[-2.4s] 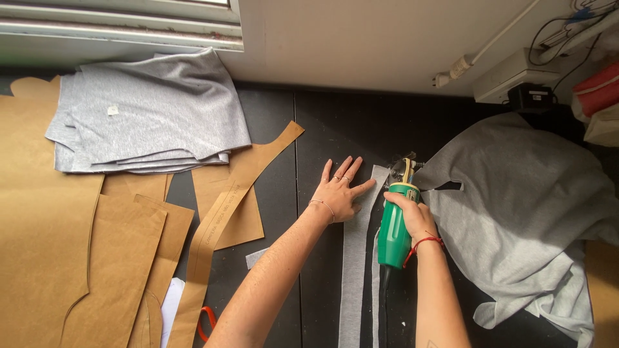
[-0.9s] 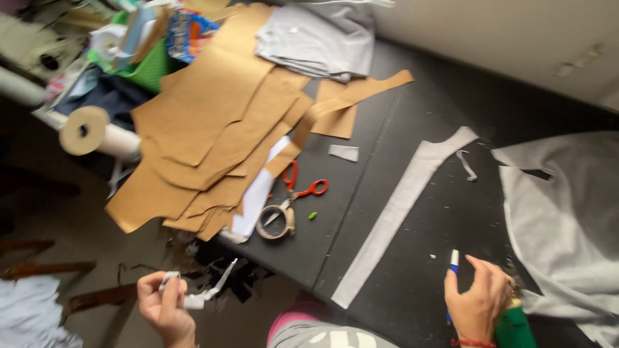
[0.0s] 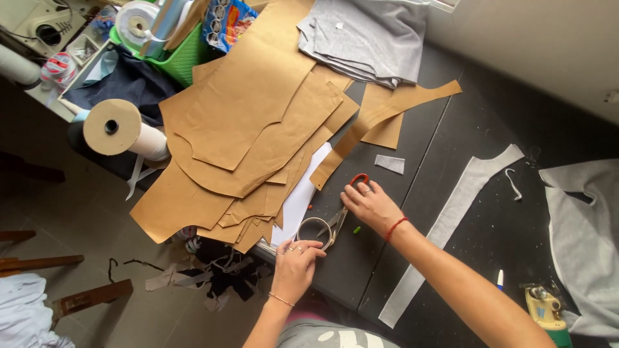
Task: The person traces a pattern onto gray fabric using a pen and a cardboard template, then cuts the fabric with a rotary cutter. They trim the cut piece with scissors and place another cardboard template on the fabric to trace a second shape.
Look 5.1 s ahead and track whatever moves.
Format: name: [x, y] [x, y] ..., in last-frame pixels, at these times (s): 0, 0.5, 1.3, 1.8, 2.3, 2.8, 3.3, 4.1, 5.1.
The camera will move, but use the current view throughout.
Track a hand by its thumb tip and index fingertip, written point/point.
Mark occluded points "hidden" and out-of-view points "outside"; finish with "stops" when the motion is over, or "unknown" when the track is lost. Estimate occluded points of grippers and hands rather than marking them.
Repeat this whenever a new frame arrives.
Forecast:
orange-handled scissors: [344, 207] [387, 209] [473, 343] [501, 300] [470, 308] [495, 327] [492, 344] [497, 341] [487, 326]
long gray cut fabric piece: [443, 228] [443, 228] [444, 233] [512, 289] [378, 273] [339, 253] [329, 248] [340, 251] [342, 251]
left hand: [313, 257]/[323, 258] [323, 256]/[330, 257] [467, 214]/[454, 202] [537, 284]/[537, 264] [327, 226]/[327, 207] [279, 233]/[258, 215] [417, 277]/[431, 274] [441, 297]/[449, 288] [459, 307]/[453, 299]
right hand: [353, 205]/[343, 196] [403, 199]/[404, 205] outside [463, 321]/[495, 308] [467, 339]/[473, 318] outside/[500, 339] outside outside outside/[497, 316]

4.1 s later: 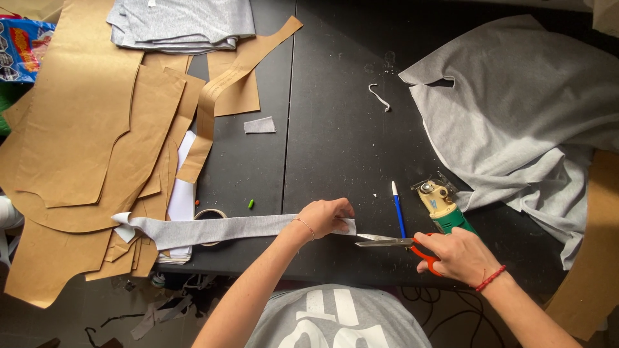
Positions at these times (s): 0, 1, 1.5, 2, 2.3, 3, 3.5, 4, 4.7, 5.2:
orange-handled scissors: [408, 242] [392, 233] [383, 230] [372, 230] [370, 230] [356, 235] [342, 237] [332, 241] [309, 241] [331, 246]
long gray cut fabric piece: [240, 227] [242, 227] [250, 226] [263, 229] [265, 229] [267, 229] [259, 231] [253, 231] [250, 231] [257, 241]
left hand: [344, 227]/[349, 216] [360, 229]/[356, 223] [368, 222]/[364, 219] [378, 214]/[375, 212] [381, 206]/[379, 204] [382, 203]/[383, 201] [301, 230]/[309, 231] [298, 232]/[309, 234] [298, 232]/[308, 229] [313, 228]/[317, 224]
right hand: [417, 267]/[422, 240] [400, 259]/[392, 222] [397, 262]/[388, 220] [389, 264]/[381, 222] [383, 259]/[382, 226] [371, 263]/[359, 227] [359, 271]/[350, 233] [346, 274]/[339, 236] [318, 274]/[314, 235] [347, 270]/[339, 240]

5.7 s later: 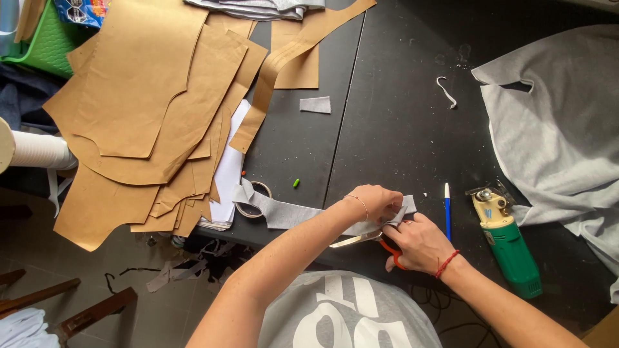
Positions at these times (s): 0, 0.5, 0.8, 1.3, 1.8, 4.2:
orange-handled scissors: [377, 234] [365, 237] [355, 237] [337, 237] [324, 242] [382, 203]
long gray cut fabric piece: [309, 217] [310, 219] [308, 220] [306, 217] [331, 223] outside
narrow curved cardboard template: [276, 62] [276, 62] [276, 62] [276, 62] [276, 62] [296, 39]
left hand: [388, 218]/[391, 214] [394, 211]/[396, 206] [400, 207]/[403, 202] [406, 206]/[408, 202] [407, 196]/[406, 191] [295, 58]/[284, 49]
right hand: [389, 271]/[388, 233] [380, 268]/[375, 233] [369, 268]/[365, 233] [347, 270]/[352, 240] [335, 270]/[337, 241] [376, 226]/[384, 209]

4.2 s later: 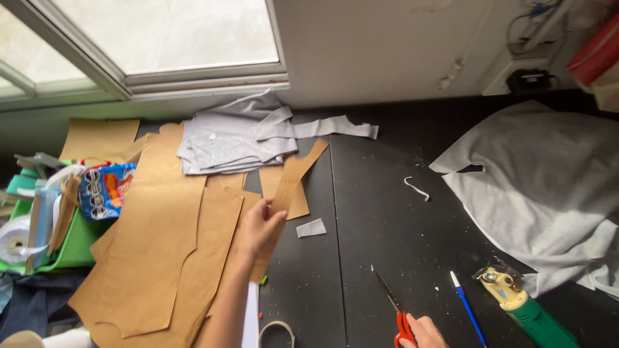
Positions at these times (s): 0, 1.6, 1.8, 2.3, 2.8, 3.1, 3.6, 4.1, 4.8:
green electric rotary cutter: [530, 313] [530, 313] [530, 313] [530, 313] [530, 313] [528, 315] [502, 311] [398, 284] [335, 282]
orange-handled scissors: [399, 311] [391, 308] [391, 308] [391, 308] [391, 308] [391, 308] [392, 307] [313, 286] [281, 301]
blue pen with white cap: [468, 309] [468, 309] [468, 309] [468, 309] [468, 309] [468, 309] [433, 286] [315, 278] [279, 285]
narrow curved cardboard template: [283, 195] outside outside hidden hidden hidden hidden hidden hidden
left hand: [286, 213]/[276, 206] outside outside outside outside outside [468, 340]/[475, 321] [354, 311]/[345, 286] [460, 316]/[474, 309]
right hand: [402, 338]/[404, 315] outside outside outside outside outside/[578, 321] [509, 329]/[523, 296] [391, 305]/[412, 270] [592, 294]/[603, 280]

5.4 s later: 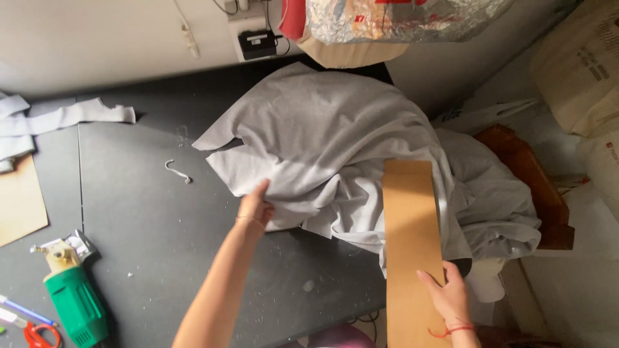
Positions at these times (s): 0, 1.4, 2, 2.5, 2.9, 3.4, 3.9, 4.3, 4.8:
large gray fabric: [329, 150] [305, 176] [307, 177] [295, 184] [287, 179] stops
rectangular cardboard template: [414, 256] [267, 231] [287, 239] [349, 207] stops
rectangular cardboard template: hidden [208, 140] [249, 245] [267, 235] [247, 227] [228, 231] [223, 232] stops
left hand: [267, 180]/[266, 194] [209, 327]/[203, 331] [216, 303]/[195, 288] [201, 332]/[197, 326] [230, 311]/[224, 294] [214, 318]/[209, 297] [207, 318]/[205, 295] [207, 317]/[208, 297] [195, 293]/[176, 274]
right hand: [421, 274]/[433, 266] [277, 236]/[284, 218] [305, 240]/[309, 236] [312, 252]/[319, 242] [270, 264]/[270, 236] [260, 261]/[258, 235] [253, 269]/[258, 239] stops

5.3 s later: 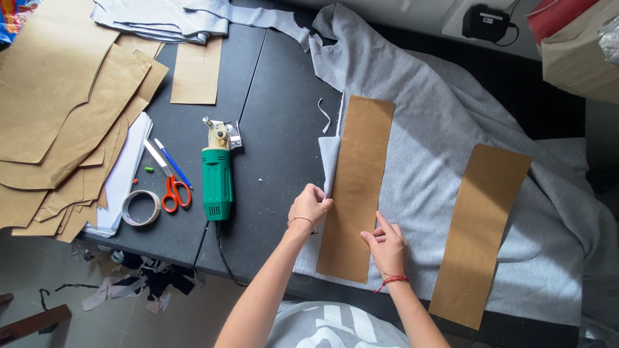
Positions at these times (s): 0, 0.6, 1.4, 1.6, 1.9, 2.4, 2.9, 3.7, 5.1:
blue pen with white cap: [173, 163] [173, 163] [173, 163] [173, 163] [177, 154] [367, 210] [326, 236] [363, 104] [405, 130]
large gray fabric: [435, 172] [436, 170] [433, 150] stops
left hand: [332, 203]/[323, 200] [333, 190]/[326, 171] [271, 213]/[278, 209] [181, 178]/[177, 175] [187, 169]/[174, 173] [346, 227]/[340, 218] [362, 303]/[362, 268] [332, 263]/[357, 250] [372, 130]/[387, 102]
right hand: [363, 234]/[378, 213] [364, 235]/[379, 213] [366, 236]/[380, 214] [373, 230]/[385, 216] [364, 223]/[370, 207] [349, 206]/[341, 214] [317, 250]/[317, 252] [348, 116]/[349, 117] [398, 122]/[398, 117]

